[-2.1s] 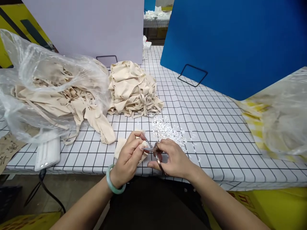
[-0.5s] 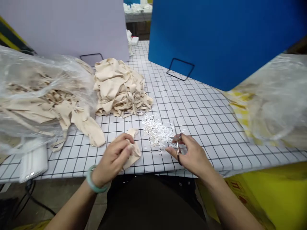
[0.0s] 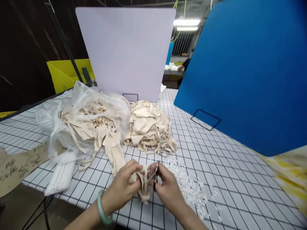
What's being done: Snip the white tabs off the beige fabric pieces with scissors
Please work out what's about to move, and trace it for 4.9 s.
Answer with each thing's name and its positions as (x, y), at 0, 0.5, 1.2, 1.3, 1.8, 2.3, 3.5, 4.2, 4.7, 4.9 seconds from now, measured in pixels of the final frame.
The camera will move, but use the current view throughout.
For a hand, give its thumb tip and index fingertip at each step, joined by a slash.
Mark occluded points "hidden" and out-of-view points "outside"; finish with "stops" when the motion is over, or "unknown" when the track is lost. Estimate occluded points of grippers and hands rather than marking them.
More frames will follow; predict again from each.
metal scissors with copper handles: (155, 174) (159, 118) (149, 176) (147, 177) (152, 177) (153, 193) (173, 201) (173, 212) (176, 212) (181, 215)
beige fabric piece: (143, 183) (147, 118) stops
beige fabric piece: (114, 153) (119, 162) (121, 172) (121, 172) (134, 186) (136, 183) (149, 194) (148, 187) (150, 186) (152, 187)
left hand: (141, 178)/(144, 179) (128, 144)/(127, 142) (107, 141)/(114, 140) (109, 139)/(113, 141) (137, 192)/(129, 195) (143, 191)/(144, 203) (155, 188)/(161, 205) (166, 202)/(169, 220) (169, 202)/(173, 222) (177, 203)/(179, 221)
right hand: (151, 179)/(150, 177) (156, 122)/(161, 122) (143, 182)/(150, 179) (144, 185)/(150, 182) (138, 185)/(145, 178) (142, 202)/(150, 193) (160, 216)/(168, 206) (164, 229)/outside (165, 226)/outside (171, 223)/outside

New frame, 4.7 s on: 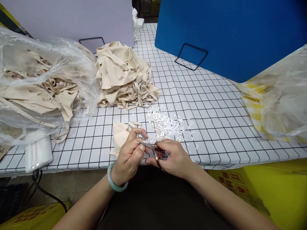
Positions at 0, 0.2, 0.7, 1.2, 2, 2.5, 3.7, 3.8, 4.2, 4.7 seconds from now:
metal scissors with copper handles: (153, 148) (159, 147) (178, 130) (138, 118) (132, 116) (119, 119) (139, 138) (142, 139) (144, 141) (147, 141)
beige fabric piece: (123, 136) (126, 136) (129, 145) (112, 140) (118, 144) (122, 146) (117, 150) (117, 149) (111, 146) (114, 144)
left hand: (144, 142)/(150, 155) (152, 141)/(155, 153) (128, 141)/(124, 157) (113, 148)/(114, 159) (103, 145)/(104, 145) (114, 137)/(109, 131) (121, 132)/(129, 142) (123, 132)/(132, 144) (130, 136)/(137, 146) (135, 138)/(142, 147)
right hand: (144, 160)/(162, 159) (150, 156)/(168, 158) (161, 136)/(168, 131) (138, 125)/(138, 124) (120, 136)/(121, 129) (114, 134)/(121, 131) (129, 153)/(145, 150) (132, 154)/(149, 150) (134, 155)/(153, 152) (137, 153)/(156, 153)

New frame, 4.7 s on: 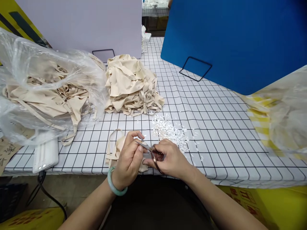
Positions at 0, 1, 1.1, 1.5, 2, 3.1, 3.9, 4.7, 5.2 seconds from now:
metal scissors with copper handles: (152, 149) (131, 158) (136, 137) (133, 65) (134, 71) (137, 129) (128, 136) (143, 156) (147, 160)
beige fabric piece: (120, 150) (125, 157) (124, 140) (121, 69) (125, 78) stops
beige fabric piece: hidden hidden hidden hidden (66, 106) (114, 137) (106, 139) (108, 139) (114, 140)
left hand: (140, 146)/(147, 155) (121, 161)/(128, 157) (120, 141)/(126, 140) (127, 73)/(128, 64) (76, 105)/(74, 105) (112, 159)/(114, 156) (114, 156)/(121, 162) (126, 153)/(135, 160) (133, 155)/(140, 164)
right hand: (141, 161)/(160, 162) (136, 163)/(131, 160) (132, 143)/(129, 138) (128, 67)/(131, 66) (120, 77)/(129, 78) (136, 135)/(139, 130) (123, 145)/(126, 139) (136, 171)/(150, 165) (136, 176)/(154, 170)

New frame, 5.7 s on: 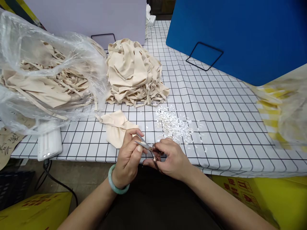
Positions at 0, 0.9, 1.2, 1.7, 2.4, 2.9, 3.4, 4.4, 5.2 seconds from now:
metal scissors with copper handles: (152, 149) (179, 129) (146, 127) (142, 110) (141, 124) (162, 131) (151, 140) (157, 150) (158, 149)
beige fabric piece: (118, 128) (134, 138) (136, 141) (134, 144) (134, 153) (139, 148) (127, 141) (121, 143) (123, 141)
left hand: (141, 145)/(149, 155) (112, 129)/(115, 126) (121, 129)/(126, 124) (125, 144)/(117, 157) (131, 137)/(139, 146) (125, 136)/(132, 144) (136, 139)/(142, 149) (147, 143)/(152, 153) (149, 143)/(155, 151)
right hand: (142, 160)/(160, 161) (165, 132)/(174, 133) (144, 133)/(146, 131) (128, 126)/(135, 120) (129, 144)/(135, 133) (146, 139)/(151, 132) (134, 153)/(140, 147) (147, 165)/(163, 161) (146, 160)/(164, 160)

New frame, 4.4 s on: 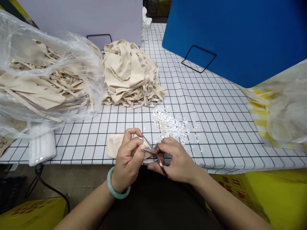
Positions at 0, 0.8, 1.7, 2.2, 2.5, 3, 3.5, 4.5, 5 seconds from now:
metal scissors with copper handles: (155, 151) (155, 150) (156, 151) (159, 151) (161, 149) (186, 124) (144, 121) (121, 79) (100, 111)
beige fabric piece: (118, 146) (121, 143) (121, 143) (121, 142) (123, 143) (126, 145) (123, 138) (120, 71) (120, 71)
beige fabric piece: hidden hidden hidden hidden hidden hidden hidden (74, 93) (65, 94)
left hand: (145, 144)/(149, 155) (146, 145)/(153, 153) (148, 146)/(153, 155) (150, 147)/(153, 157) (154, 145)/(159, 154) (115, 132)/(109, 132) (116, 133)/(121, 136) (89, 93)/(85, 90) (83, 99)/(85, 100)
right hand: (145, 167)/(161, 162) (144, 162)/(161, 162) (147, 159)/(166, 162) (150, 155)/(168, 161) (154, 151)/(171, 160) (177, 129)/(190, 133) (129, 130)/(136, 127) (107, 79)/(117, 81) (83, 121)/(100, 119)

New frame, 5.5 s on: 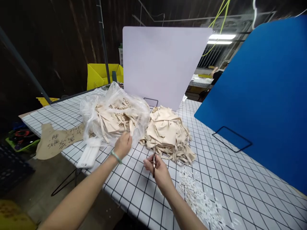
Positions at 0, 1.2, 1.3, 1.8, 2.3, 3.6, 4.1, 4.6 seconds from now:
metal scissors with copper handles: (154, 160) (174, 186) (158, 189) (175, 178) (173, 170) (179, 215) (181, 218) (182, 219)
beige fabric piece: (130, 125) (130, 191) (143, 201) (153, 192) (157, 185) (159, 186) stops
left hand: (132, 137)/(132, 141) (151, 193)/(157, 208) (149, 189)/(160, 211) (147, 189)/(150, 197) (146, 189)/(148, 197) (171, 198)/(173, 216) (173, 203)/(177, 220) (175, 205)/(181, 222)
right hand: (143, 160)/(148, 161) (155, 188)/(160, 181) (146, 202)/(151, 191) (162, 190)/(165, 184) (162, 177)/(164, 172) outside outside (170, 227)/outside

